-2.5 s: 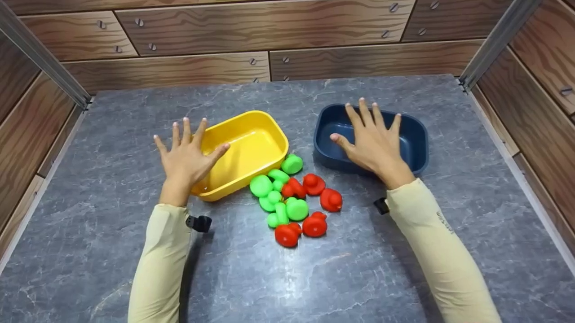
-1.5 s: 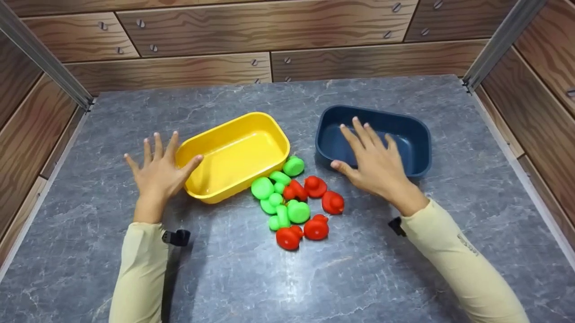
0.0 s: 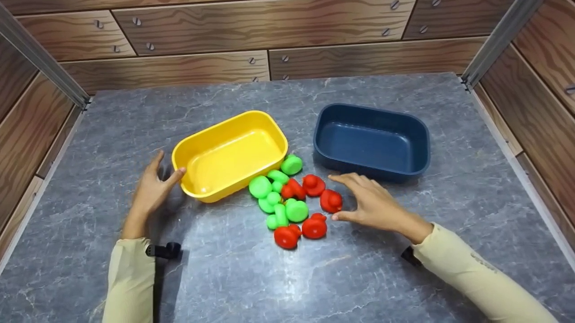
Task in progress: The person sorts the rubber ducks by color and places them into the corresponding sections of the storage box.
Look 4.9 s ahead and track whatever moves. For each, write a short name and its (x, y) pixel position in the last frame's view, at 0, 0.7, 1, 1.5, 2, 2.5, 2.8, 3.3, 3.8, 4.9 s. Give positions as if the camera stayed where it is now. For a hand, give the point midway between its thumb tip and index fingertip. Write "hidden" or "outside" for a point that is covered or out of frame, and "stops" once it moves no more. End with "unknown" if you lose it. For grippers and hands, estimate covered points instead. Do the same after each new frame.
red rubber duck: (331, 201) (331, 201) (331, 201) (332, 201) (335, 189) (324, 172) (306, 163) (283, 150) (275, 147) (227, 175)
right hand: (337, 201) (335, 205) (334, 204) (336, 203) (338, 193) (327, 179) (308, 169) (286, 156) (280, 152) (305, 169)

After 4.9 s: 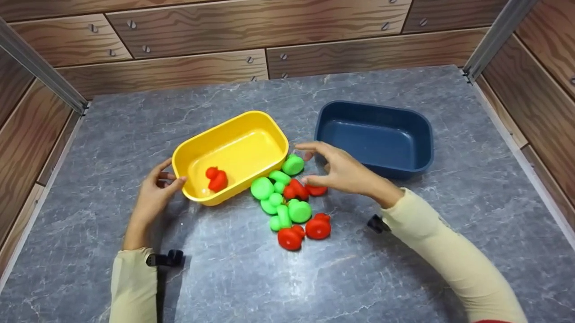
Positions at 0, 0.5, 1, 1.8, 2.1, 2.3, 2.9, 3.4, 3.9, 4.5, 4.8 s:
red rubber duck: (318, 227) (318, 227) (318, 227) (318, 227) (319, 227) (321, 225) (317, 198) (299, 166) (283, 146) (268, 140) (267, 139)
right hand: (307, 170) (325, 194) (330, 217) (327, 229) (327, 228) (330, 226) (325, 202) (308, 172) (293, 152) (279, 146) (278, 145)

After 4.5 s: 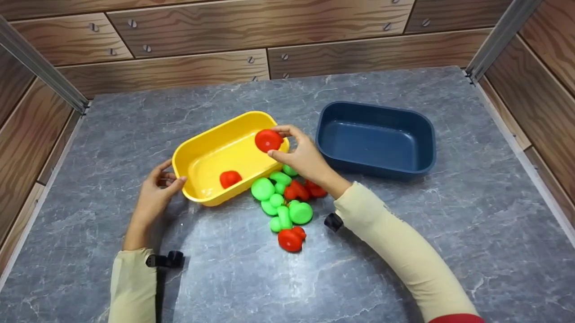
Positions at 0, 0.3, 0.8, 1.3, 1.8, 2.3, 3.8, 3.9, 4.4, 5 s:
red rubber duck: (269, 141) (267, 139) (267, 138) (262, 161) stops
right hand: (280, 146) (278, 145) (278, 145) (280, 142) (285, 150) (287, 189) (301, 237) (301, 239) stops

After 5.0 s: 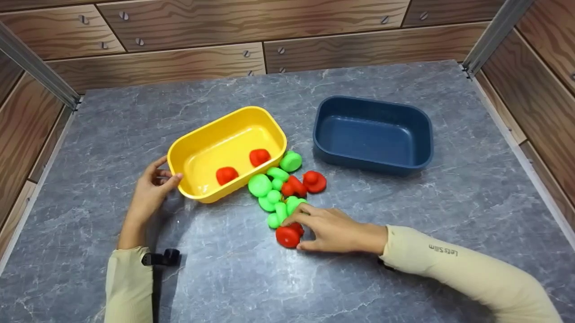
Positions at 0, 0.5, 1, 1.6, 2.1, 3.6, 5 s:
red rubber duck: (289, 236) (289, 237) (287, 230) (286, 197) (279, 164) (259, 133) (213, 152)
right hand: (299, 238) (300, 239) (298, 231) (301, 200) (294, 168) (271, 137) (264, 144)

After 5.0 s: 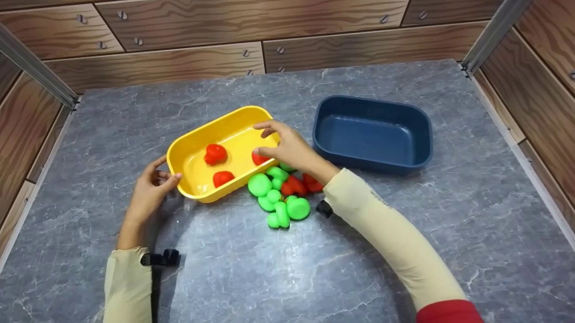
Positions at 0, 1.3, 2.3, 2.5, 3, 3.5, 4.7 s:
red rubber duck: (313, 183) (313, 183) (313, 183) (313, 183) (313, 181) (315, 182) (309, 149)
right hand: (263, 144) (305, 169) (318, 186) (318, 186) (319, 185) (321, 187) (316, 156)

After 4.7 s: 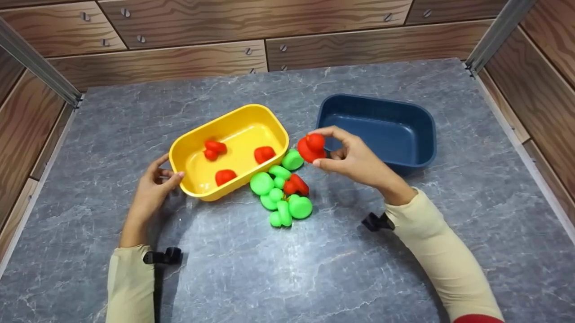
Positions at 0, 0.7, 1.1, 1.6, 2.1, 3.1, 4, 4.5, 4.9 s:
red rubber duck: (312, 148) (286, 134) (267, 128) (256, 121) (254, 129) (204, 170) stops
right hand: (318, 155) (294, 142) (277, 136) (265, 128) (263, 135) (294, 141) (306, 174) (307, 184) (308, 186)

